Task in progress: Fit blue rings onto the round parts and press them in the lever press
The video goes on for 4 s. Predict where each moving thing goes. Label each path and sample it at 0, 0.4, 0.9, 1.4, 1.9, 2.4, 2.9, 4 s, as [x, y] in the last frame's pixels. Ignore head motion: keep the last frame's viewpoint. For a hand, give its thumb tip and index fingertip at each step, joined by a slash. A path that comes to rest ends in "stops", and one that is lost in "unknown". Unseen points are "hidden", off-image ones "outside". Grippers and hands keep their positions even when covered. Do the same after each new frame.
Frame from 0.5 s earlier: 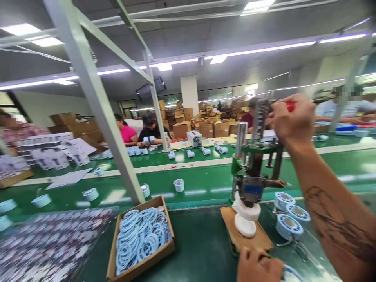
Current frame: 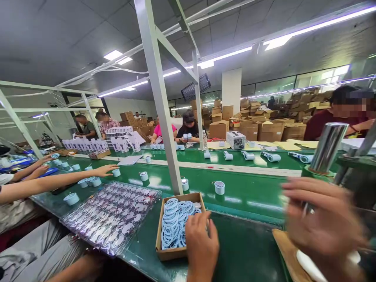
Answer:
light blue round part: [220, 187] [221, 187] [228, 201] [254, 270] [253, 270] [252, 270] [253, 270] [255, 270]
left hand: [211, 226]/[215, 219] [193, 220]/[197, 219] [190, 218]/[189, 213] [246, 269]/[248, 263] [257, 275]/[254, 267] [246, 279]/[247, 252] [250, 281]/[247, 252] outside/[250, 254]

